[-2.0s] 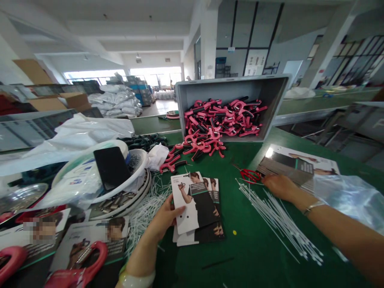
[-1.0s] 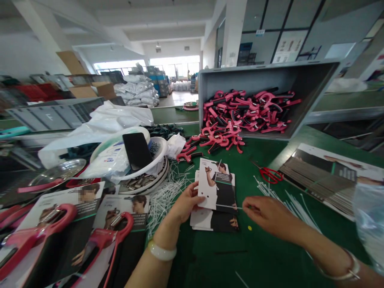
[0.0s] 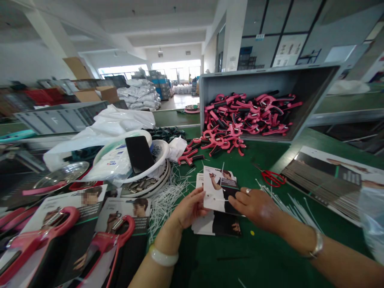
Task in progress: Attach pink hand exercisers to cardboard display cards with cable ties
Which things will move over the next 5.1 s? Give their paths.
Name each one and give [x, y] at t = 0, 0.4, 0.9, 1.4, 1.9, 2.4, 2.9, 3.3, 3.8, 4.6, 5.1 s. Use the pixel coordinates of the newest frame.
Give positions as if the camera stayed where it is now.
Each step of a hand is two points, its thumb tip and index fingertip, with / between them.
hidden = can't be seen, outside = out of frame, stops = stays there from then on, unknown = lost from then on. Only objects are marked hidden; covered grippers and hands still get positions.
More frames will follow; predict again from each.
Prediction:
printed cardboard display card: [221, 190] [228, 193] [231, 184] [233, 180] [227, 180] [221, 182] [211, 190] [210, 187] [215, 194] stops
pink hand exerciser: hidden hidden hidden hidden hidden hidden hidden [216, 147] [216, 147] [215, 190] [218, 190]
white cable tie: [226, 201] hidden hidden hidden hidden [235, 191] [212, 204] [217, 205] [226, 205] [226, 205] hidden
white cable tie: [223, 167] [230, 172] [234, 168] [233, 166] [227, 166] [224, 166] [211, 169] [212, 167] [217, 170] [217, 170] [215, 175]
left hand: [207, 194]/[208, 188] [215, 200]/[217, 197] [223, 196]/[220, 187] [235, 185]/[239, 186] [239, 195]/[237, 199] [234, 191]/[229, 194] [212, 205]/[211, 206] [196, 194]/[196, 196] [209, 207]/[208, 195] [199, 201]/[202, 190] [216, 177]/[214, 172]
right hand: [238, 201]/[231, 200] [236, 213]/[228, 209] [241, 206]/[235, 198] [246, 198]/[244, 192] [244, 199]/[242, 193] [240, 205]/[236, 196] [223, 213]/[214, 207] [223, 189]/[220, 186] [213, 151]/[211, 151] [239, 201]/[221, 195] [224, 190]/[223, 193]

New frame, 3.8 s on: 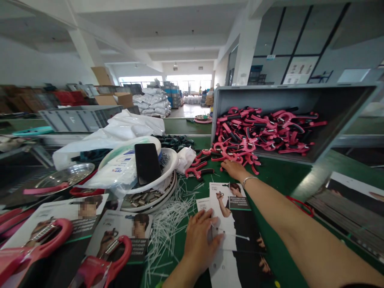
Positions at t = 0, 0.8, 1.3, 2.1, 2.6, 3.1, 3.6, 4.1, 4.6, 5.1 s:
printed cardboard display card: [232, 216] [232, 216] [232, 216] [232, 216] [232, 216] [232, 216] [232, 216] [232, 216] [244, 245] [240, 244]
pink hand exerciser: [230, 162] [233, 219] [235, 218] [238, 221] [236, 221] [237, 223] [234, 223] [234, 225] [237, 229] [235, 228]
white cable tie: [229, 189] [229, 189] [227, 195] [232, 208] [232, 207] [232, 200] [229, 212] [232, 219] [232, 220] [232, 227]
left hand: [220, 237]/[219, 221] [208, 227]/[213, 214] [230, 199]/[227, 193] [231, 209]/[238, 209] [233, 214]/[239, 206] [237, 210]/[240, 213] [230, 222]/[228, 212] [236, 220]/[231, 215] [237, 220]/[233, 215] [240, 270]/[240, 257]
right hand: [226, 166]/[222, 166] [259, 236]/[236, 224] [240, 218]/[238, 221] [237, 214]/[235, 218] [235, 214]/[238, 220] [236, 215]/[231, 213] [235, 218]/[231, 219] [242, 234]/[238, 238] [254, 256]/[247, 234] [258, 263]/[252, 244]

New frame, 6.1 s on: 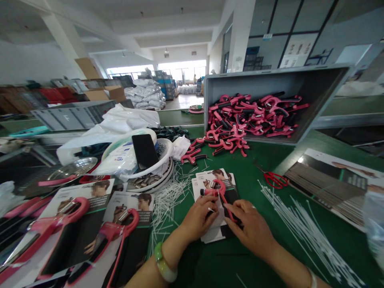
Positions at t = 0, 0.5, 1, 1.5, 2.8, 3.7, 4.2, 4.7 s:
printed cardboard display card: [218, 203] [216, 200] [216, 200] [215, 196] [214, 195] [224, 197] [227, 197] [228, 203]
red-handled scissors: [274, 179] [274, 179] [274, 179] [274, 179] [274, 179] [274, 179] [274, 179] [267, 190]
white cable tie: [220, 208] [230, 212] [225, 213] [213, 206] [213, 204] [215, 204] [216, 208] [214, 216]
left hand: [216, 213]/[219, 213] [201, 216]/[201, 211] [205, 207]/[206, 210] [206, 203]/[210, 203] [213, 207]/[215, 206] [210, 203]/[206, 201] [211, 204]/[206, 204] [213, 205]/[212, 199]
right hand: [228, 217]/[224, 206] [228, 215]/[223, 206] [225, 214]/[222, 215] [213, 204]/[212, 207] [217, 203]/[215, 207] [214, 214]/[213, 218] [217, 214]/[216, 218] unknown

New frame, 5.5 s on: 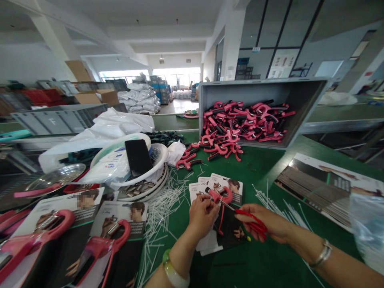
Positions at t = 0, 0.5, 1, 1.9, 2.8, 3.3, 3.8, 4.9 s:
printed cardboard display card: [224, 208] [224, 208] [224, 211] [222, 210] [149, 223] [111, 239] [67, 257] [67, 257]
pink hand exerciser: [220, 200] [219, 201] [216, 205] [210, 203] hidden hidden [35, 276] [35, 276]
red-handled scissors: [249, 220] [244, 218] [249, 225] [228, 209] [248, 198] [257, 192] stops
printed cardboard display card: [208, 240] [208, 240] [208, 240] [208, 240] [208, 240] [208, 240] [208, 240] [223, 216]
left hand: [216, 207]/[217, 210] [214, 207]/[215, 210] [199, 199]/[195, 196] [207, 211]/[203, 210] [123, 223]/[124, 214] unknown
right hand: [234, 214]/[239, 218] [229, 217]/[238, 219] [237, 231]/[241, 225] [224, 222]/[223, 216] unknown

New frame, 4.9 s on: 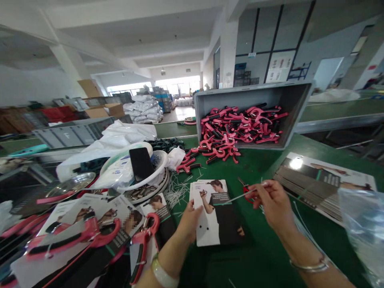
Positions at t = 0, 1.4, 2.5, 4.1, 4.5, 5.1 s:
printed cardboard display card: [216, 213] [208, 200] [222, 205] [195, 201] [207, 204] [220, 200]
white cable tie: [243, 195] [225, 200] [227, 199] [204, 194] [211, 193] [223, 192]
left hand: [205, 202]/[200, 198] [203, 199]/[199, 196] [213, 204]/[206, 188] [197, 203]/[198, 196] [202, 201]/[204, 199] [207, 199]/[202, 189]
right hand: [257, 183]/[264, 185] [231, 195]/[237, 199] unknown

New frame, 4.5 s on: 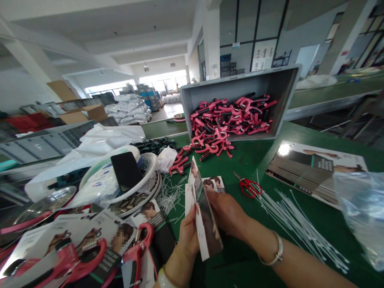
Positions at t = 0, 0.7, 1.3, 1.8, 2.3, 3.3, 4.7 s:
printed cardboard display card: [204, 208] [217, 201] [214, 204] [210, 205] [211, 198] [208, 199] [209, 196]
white cable tie: [206, 195] [220, 192] [214, 203] [212, 200] [214, 198] hidden hidden
white cable tie: hidden hidden hidden hidden hidden [225, 217] [220, 201]
left hand: [198, 205]/[200, 203] [203, 202]/[197, 190] [205, 202]/[200, 189] [208, 210]/[195, 190] [207, 208]/[203, 197] [229, 228]/[229, 242] [196, 205]/[191, 206]
right hand: [206, 204]/[199, 203] [232, 181]/[228, 175] [217, 207]/[215, 210] [279, 203]/[281, 209] unknown

